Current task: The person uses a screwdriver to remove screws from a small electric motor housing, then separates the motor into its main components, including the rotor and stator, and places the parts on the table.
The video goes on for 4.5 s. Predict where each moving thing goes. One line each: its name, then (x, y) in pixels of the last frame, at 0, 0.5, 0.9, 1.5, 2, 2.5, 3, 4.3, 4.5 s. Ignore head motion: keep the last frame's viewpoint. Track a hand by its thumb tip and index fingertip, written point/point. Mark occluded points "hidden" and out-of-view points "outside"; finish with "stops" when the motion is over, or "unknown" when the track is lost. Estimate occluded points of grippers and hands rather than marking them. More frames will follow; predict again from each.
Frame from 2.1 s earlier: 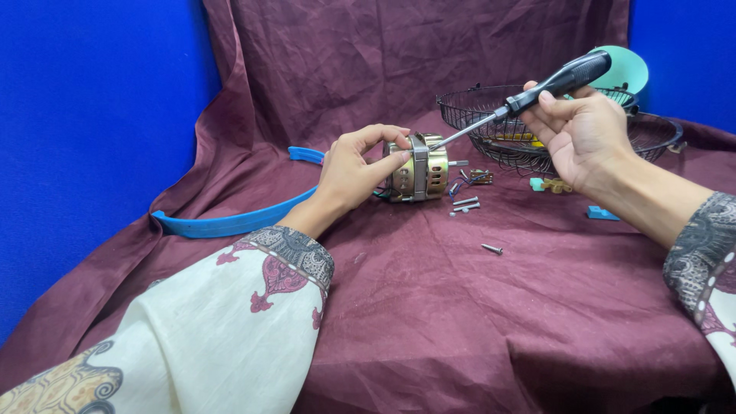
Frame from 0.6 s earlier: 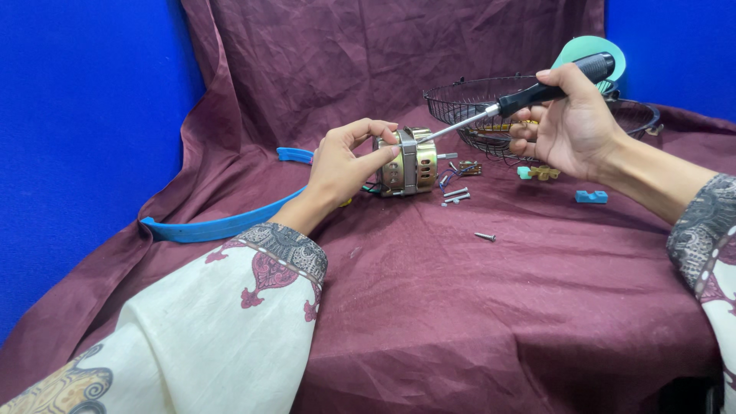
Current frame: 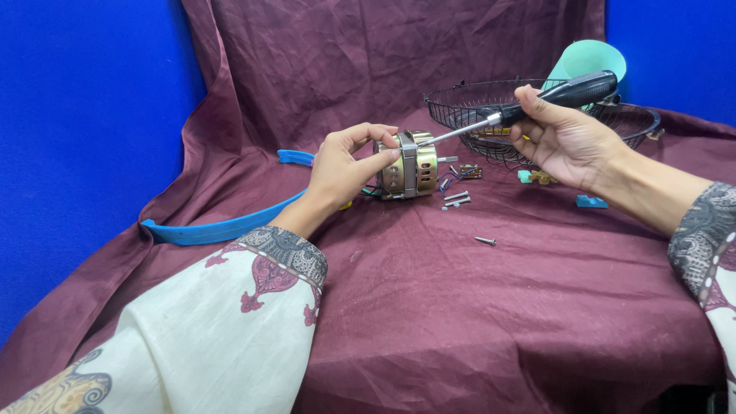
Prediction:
black-handled screwdriver: (529, 108) (525, 108) (522, 102) (517, 97) (516, 98) (519, 98) (517, 101) (526, 99) (525, 94)

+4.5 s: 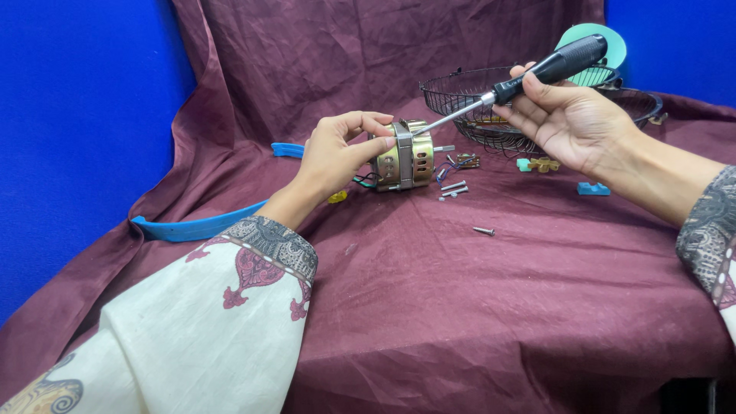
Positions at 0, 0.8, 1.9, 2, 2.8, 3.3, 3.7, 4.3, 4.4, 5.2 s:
right hand: (529, 77)/(526, 73) (522, 88)/(525, 86) (524, 91)/(523, 88) (522, 90)/(521, 86) (524, 85)/(523, 84) (525, 79)/(528, 74) (519, 97)/(517, 77) (517, 78)/(520, 86) (520, 89)/(523, 83) (521, 83)/(524, 84)

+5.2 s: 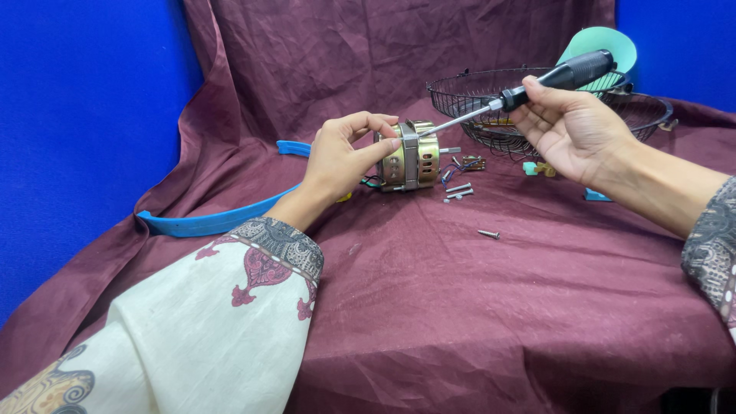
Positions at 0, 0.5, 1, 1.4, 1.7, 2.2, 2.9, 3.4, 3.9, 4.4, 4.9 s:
black-handled screwdriver: (529, 91) (524, 87) (524, 88) (522, 83) (528, 80) (529, 86) (531, 83) (566, 79) (459, 107) (457, 102) (462, 116)
left hand: (394, 143)/(390, 139) (393, 141)/(391, 137) (393, 139)/(393, 134) (393, 139)/(393, 134) (393, 139)/(393, 134) (393, 140)/(391, 136) (393, 136)/(394, 133) (398, 134)/(397, 129) (400, 140)/(399, 133) (441, 197)/(439, 180) (428, 191)/(399, 100)
right hand: (531, 83)/(534, 83) (533, 79)/(532, 81) (537, 76)/(537, 77) (535, 78)/(536, 80) (535, 80)/(539, 83) (534, 80)/(539, 84) (532, 77)/(534, 75) (572, 49)/(563, 65) (432, 120)/(426, 102) (436, 131)/(435, 98) (433, 136)/(450, 103)

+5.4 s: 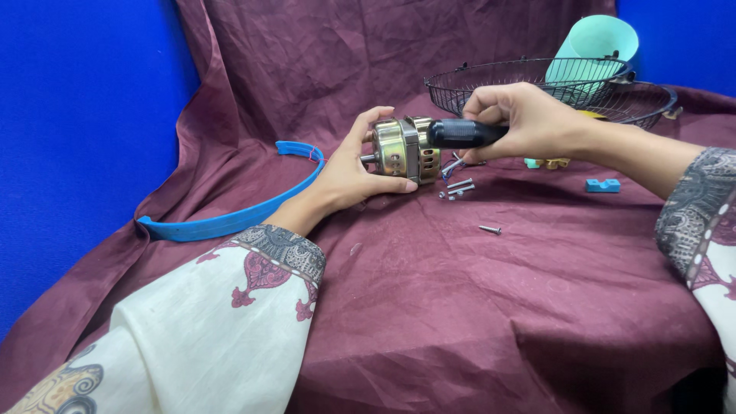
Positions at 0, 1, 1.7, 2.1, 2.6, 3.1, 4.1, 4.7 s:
black-handled screwdriver: (483, 135) (462, 104) (505, 46) (519, 58) (514, 68) stops
left hand: (410, 189)/(392, 109) (395, 123)/(389, 138) (384, 114)/(374, 128) (391, 138)/(388, 129) stops
right hand: (467, 162)/(468, 132) (424, 119)/(436, 91) (504, 11)/(500, 45) (520, 24)/(510, 63) (511, 36)/(508, 77) (513, 37)/(509, 76) (509, 42)/(513, 73) (517, 56)/(519, 59)

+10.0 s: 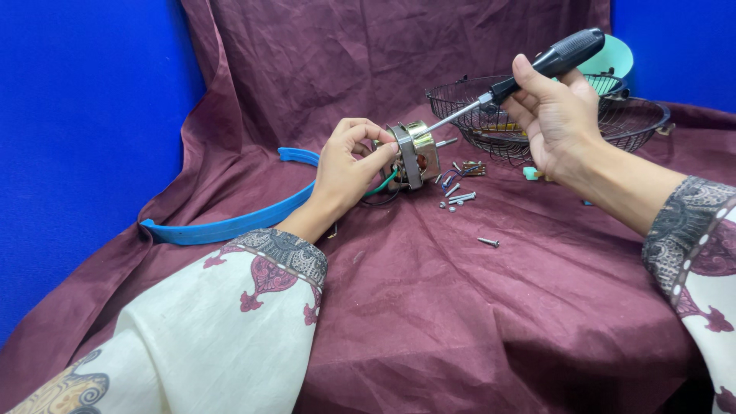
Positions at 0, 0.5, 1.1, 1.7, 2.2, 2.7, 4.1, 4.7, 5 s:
right hand: (521, 61)/(537, 66) (522, 74)/(532, 75) (521, 74)/(531, 69) (522, 66)/(529, 66) (519, 76)/(532, 77) (524, 84)/(537, 82) (528, 72)/(540, 80) (522, 79)/(528, 80) (521, 85)/(526, 81)

